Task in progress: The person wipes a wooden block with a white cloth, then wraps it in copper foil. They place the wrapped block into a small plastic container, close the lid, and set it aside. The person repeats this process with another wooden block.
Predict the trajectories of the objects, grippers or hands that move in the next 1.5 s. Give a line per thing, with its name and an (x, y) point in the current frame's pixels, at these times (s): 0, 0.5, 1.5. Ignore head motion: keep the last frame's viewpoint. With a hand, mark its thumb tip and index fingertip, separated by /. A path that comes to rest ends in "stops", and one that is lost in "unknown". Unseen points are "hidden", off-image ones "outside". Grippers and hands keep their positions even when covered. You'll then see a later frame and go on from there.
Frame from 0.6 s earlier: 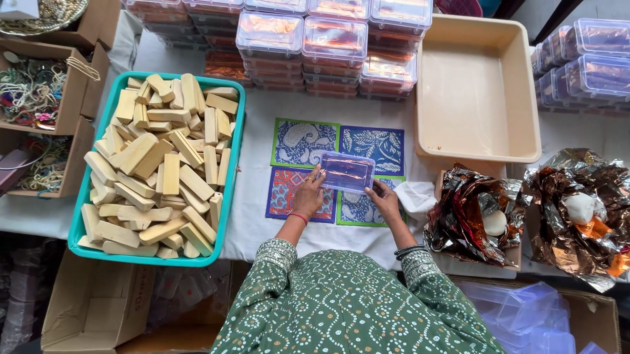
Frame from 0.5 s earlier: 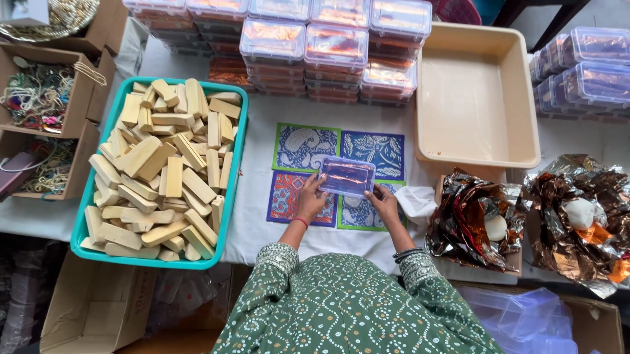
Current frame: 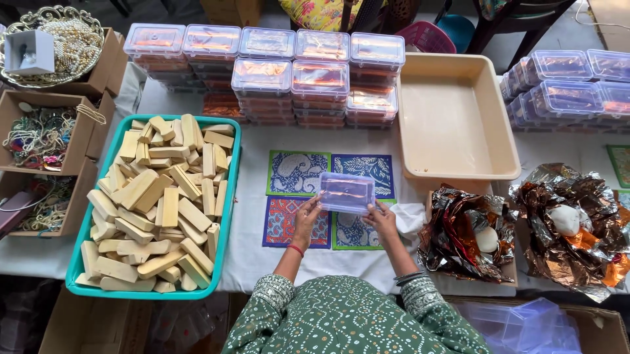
clear plastic container with copper foil block: (346, 193) (342, 190) (372, 87)
left hand: (321, 205)/(321, 195) (321, 201)/(321, 195) (310, 222)/(314, 227)
right hand: (369, 206)/(372, 198) (369, 201)/(369, 197) (396, 95)/(395, 99)

